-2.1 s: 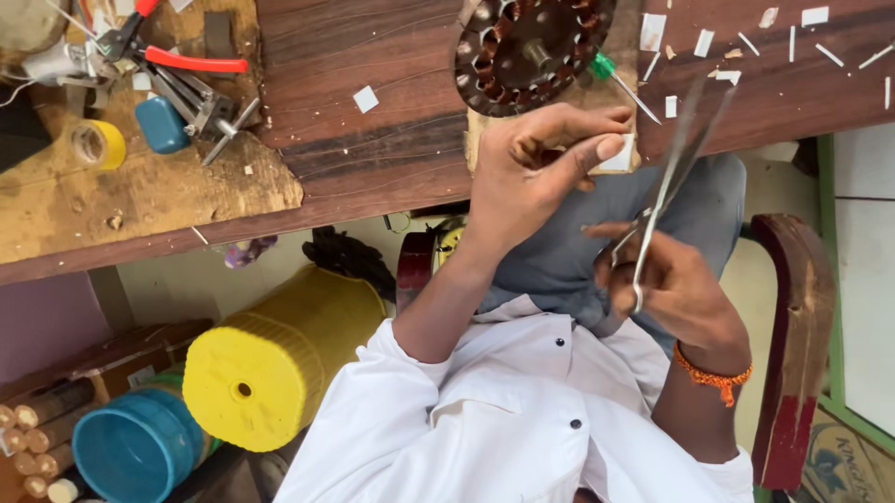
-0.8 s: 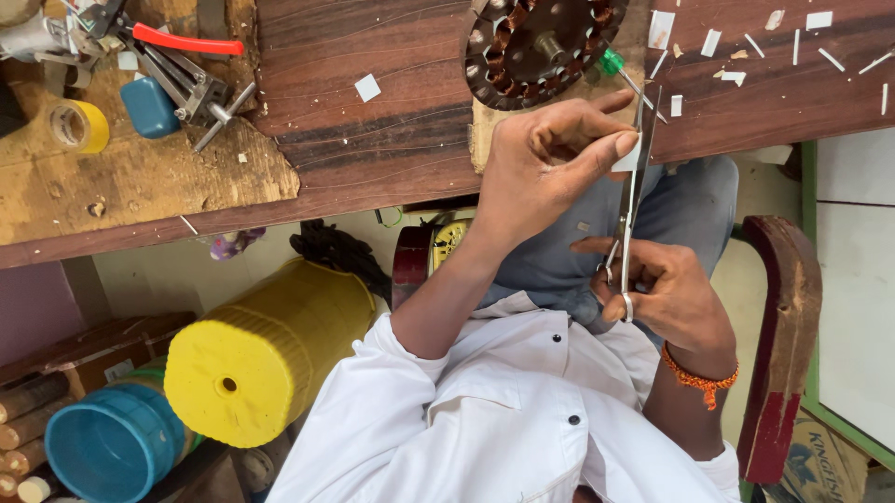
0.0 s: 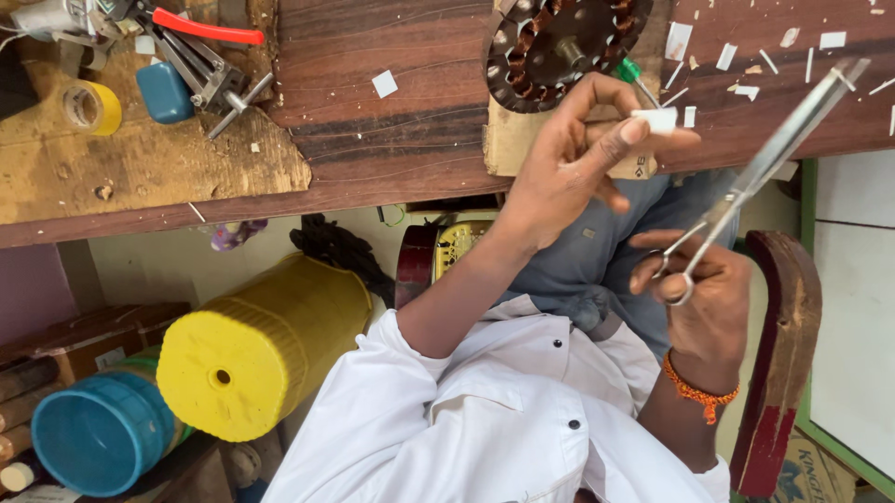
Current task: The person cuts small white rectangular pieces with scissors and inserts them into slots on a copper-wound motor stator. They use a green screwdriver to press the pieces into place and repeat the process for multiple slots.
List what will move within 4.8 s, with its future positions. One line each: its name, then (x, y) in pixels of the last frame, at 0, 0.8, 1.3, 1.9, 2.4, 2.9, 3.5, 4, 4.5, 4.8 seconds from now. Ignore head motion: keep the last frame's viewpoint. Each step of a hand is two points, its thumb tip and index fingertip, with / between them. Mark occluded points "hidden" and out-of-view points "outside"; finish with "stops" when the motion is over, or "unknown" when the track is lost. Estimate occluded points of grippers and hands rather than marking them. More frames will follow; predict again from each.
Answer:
steel scissors: (741, 193) (644, 229) (638, 238) (634, 242) (622, 250) (623, 254) (623, 248) (665, 155) (719, 36) (720, 29)
small white insulation paper piece: (656, 122) (645, 153) (633, 165) (630, 169) (617, 175) (617, 203) (608, 197) (624, 102) (651, 102) (662, 90)
left hand: (635, 126)/(641, 115) (628, 151)/(639, 139) (618, 159)/(625, 147) (616, 165)/(622, 153) (607, 168)/(614, 159) (614, 193)/(617, 187) (603, 184)/(606, 184) (609, 117)/(618, 93) (637, 111)/(638, 91) (632, 120)/(626, 102)
right hand: (674, 291)/(643, 243) (596, 337)/(596, 273) (601, 344)/(600, 299) (602, 341)/(605, 318) (587, 354)/(587, 321) (581, 355)/(579, 319) (587, 331)/(588, 313) (735, 172)/(737, 137) (711, 115)/(715, 89) (691, 104)/(696, 86)

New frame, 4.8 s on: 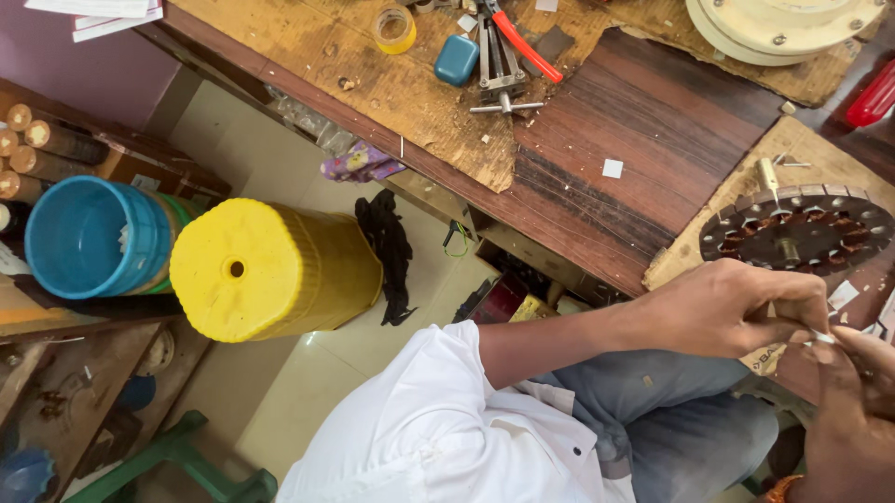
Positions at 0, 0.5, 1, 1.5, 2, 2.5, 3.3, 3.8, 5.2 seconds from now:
small white insulation paper piece: (824, 338) (831, 346) (838, 353) (845, 362) (839, 369) (833, 377) hidden hidden hidden
left hand: (804, 346)/(809, 330) (817, 392)/(831, 386) (824, 387)/(841, 389) (826, 361)/(840, 351) (799, 344)/(807, 336) (823, 391)/(834, 369) (794, 371)/(809, 363) (807, 410)/(807, 405) (783, 402)/(826, 390)
right hand: (825, 361)/(836, 352) (818, 408)/(836, 414) (828, 410)/(835, 406) (854, 380)/(842, 366) (829, 334)/(824, 332) (865, 389)/(880, 388) (796, 374)/(827, 375) (800, 398)/(821, 420) (793, 387)/(798, 389)

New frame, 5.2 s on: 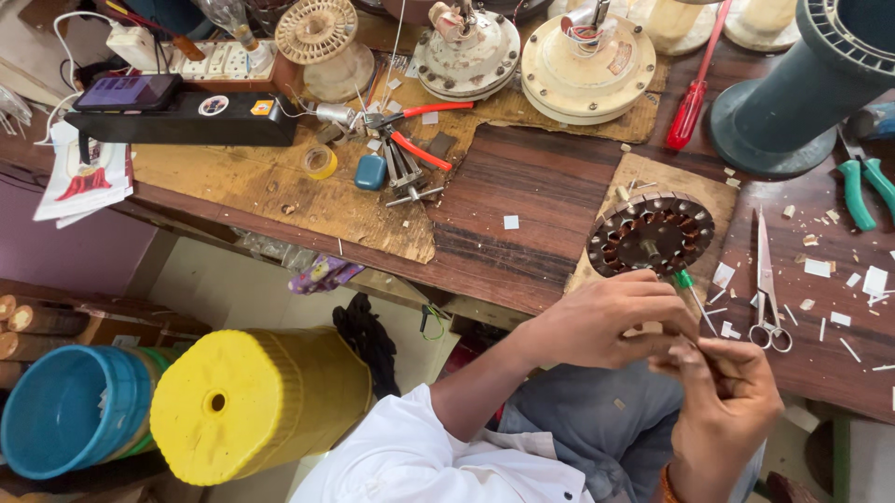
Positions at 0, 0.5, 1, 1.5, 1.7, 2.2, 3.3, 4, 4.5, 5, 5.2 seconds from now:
small white insulation paper piece: hidden (685, 370) (701, 376) (716, 382) (708, 376) (695, 392) (746, 409) (711, 384) (729, 361) (721, 309) (717, 305)
copper-wound motor stator with shaft: (650, 238) (650, 238) (650, 238) (650, 238) (650, 238) (660, 245) (677, 289) (679, 281) (677, 279) stops
left hand: (674, 356)/(695, 333) (663, 375)/(685, 352) (669, 369)/(680, 359) (680, 355)/(689, 341) (680, 345)/(691, 330) (673, 247)/(659, 173) (677, 310)/(711, 239) (675, 303)/(703, 258) (668, 300)/(692, 254) (666, 288)/(684, 245) (666, 285)/(684, 242)
right hand: (692, 346)/(697, 347) (698, 379)/(699, 367) (696, 376)/(684, 372) (725, 388)/(721, 393) (720, 383)/(715, 382) (711, 399)/(711, 394) (755, 414)/(758, 418) (718, 386)/(722, 389) (735, 363)/(747, 369) (728, 309)/(739, 311) (721, 309)/(730, 309)

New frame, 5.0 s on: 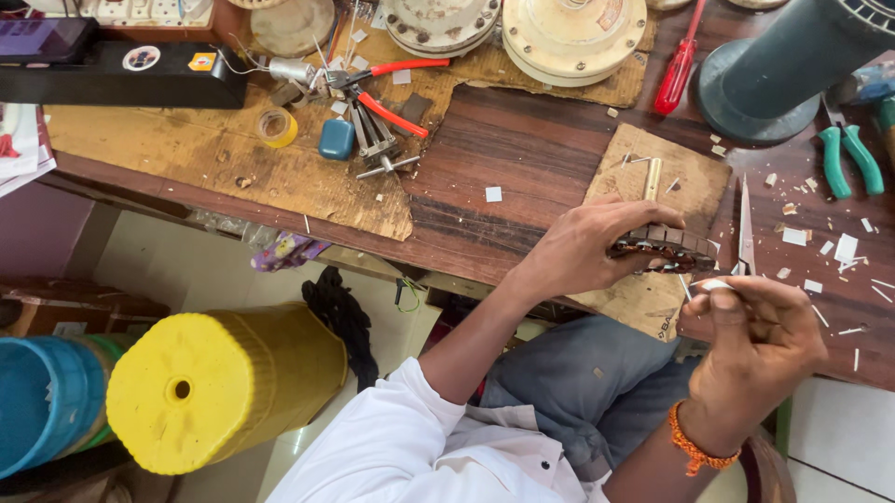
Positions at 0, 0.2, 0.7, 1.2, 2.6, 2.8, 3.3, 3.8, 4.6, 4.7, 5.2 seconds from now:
small white insulation paper piece: (715, 285) (708, 281) (718, 287) (724, 295) (671, 273) (654, 268) (674, 262) (670, 264) (685, 282) (686, 281) hidden
copper-wound motor stator with shaft: (663, 247) (664, 244) (666, 244) (666, 246) (664, 244) (658, 239) (653, 244) (644, 243) (677, 267) (677, 263) (679, 260)
left hand: (659, 264)/(681, 219) (660, 262)/(681, 217) (662, 263)/(686, 217) (664, 265)/(682, 219) (645, 266)/(674, 220) (645, 259)/(671, 221) (648, 261)/(663, 227) (652, 279)/(665, 206) (660, 290)/(662, 252) (661, 287)/(663, 249) (663, 281)/(667, 245)
right hand: (721, 285)/(732, 288) (713, 284)/(722, 285) (724, 289)/(732, 290) (735, 293)/(739, 298) (667, 269)/(685, 278) (654, 262)/(672, 271) (678, 259)/(690, 264) (683, 266)/(687, 263) (701, 277)/(705, 280) (695, 276)/(708, 279) (687, 277)/(696, 277)

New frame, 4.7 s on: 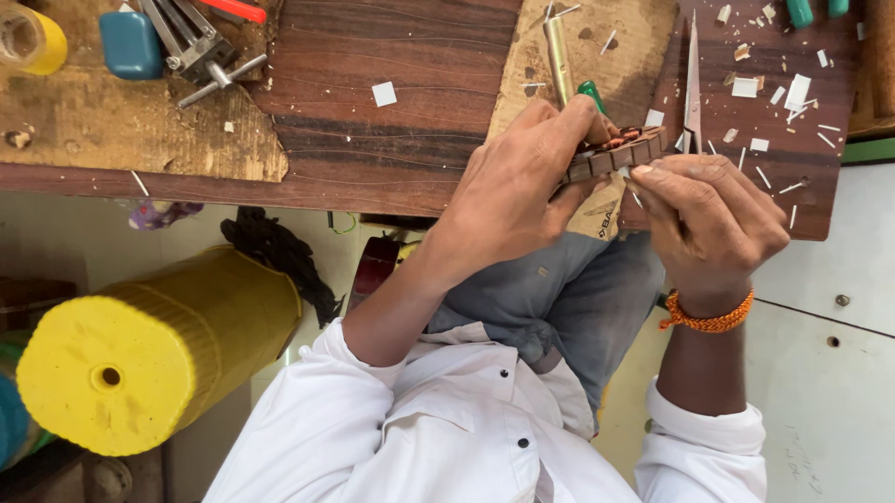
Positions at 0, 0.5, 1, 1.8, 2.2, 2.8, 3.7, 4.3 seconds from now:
small white insulation paper piece: (624, 172) hidden hidden hidden (587, 160) (607, 138) (633, 156) hidden
copper-wound motor stator with shaft: (613, 155) (616, 150) (616, 130) (582, 125) (581, 146) (601, 125) (625, 141) (629, 145)
left hand: (595, 183)/(595, 136) (598, 176)/(599, 130) (592, 157)/(597, 108) (561, 155)/(562, 105) (585, 181)/(579, 115) (600, 148)/(577, 110) (612, 164)/(609, 114) (602, 182)/(614, 124)
right hand: (635, 163)/(650, 168) (626, 166)/(636, 167) (621, 153)/(612, 134) (594, 150)/(583, 143) (584, 167)/(618, 107) (612, 141)/(623, 99) (646, 162)/(677, 151) (655, 172)/(648, 154)

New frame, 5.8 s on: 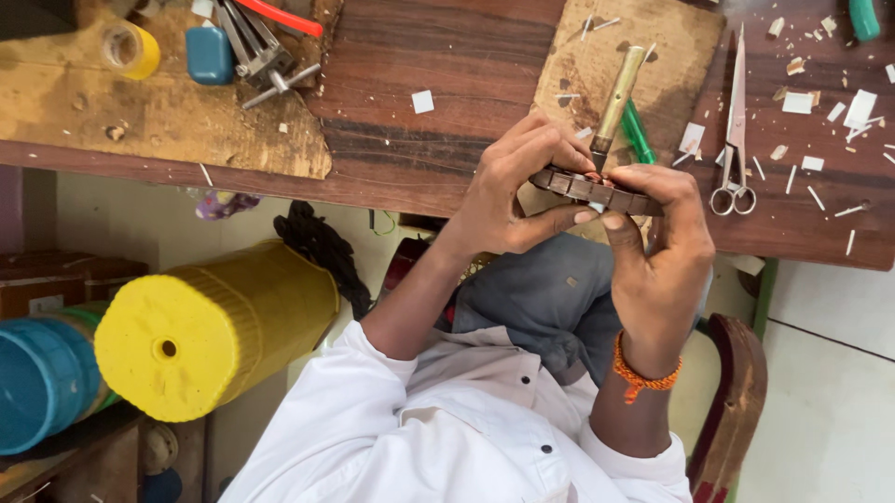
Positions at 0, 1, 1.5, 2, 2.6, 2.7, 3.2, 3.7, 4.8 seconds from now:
copper-wound motor stator with shaft: (597, 191) (607, 200) (600, 205) (586, 198) (618, 174) (604, 158) (589, 135) (629, 127) (575, 135)
left hand: (593, 214)/(582, 170) (604, 222)/(606, 170) (598, 226)/(586, 184) (579, 221)/(567, 190) (591, 191)/(626, 145) (581, 179)/(598, 128) (579, 153)/(580, 108) (604, 150)/(660, 89) (573, 144)/(599, 75)
right hand: (601, 208)/(623, 182) (616, 211)/(640, 178) (611, 215)/(632, 202) (607, 202)/(627, 190) (619, 230)/(694, 186) (609, 225)/(682, 188) (610, 164)/(618, 140) (664, 142)/(663, 149) (786, 161)/(790, 130)

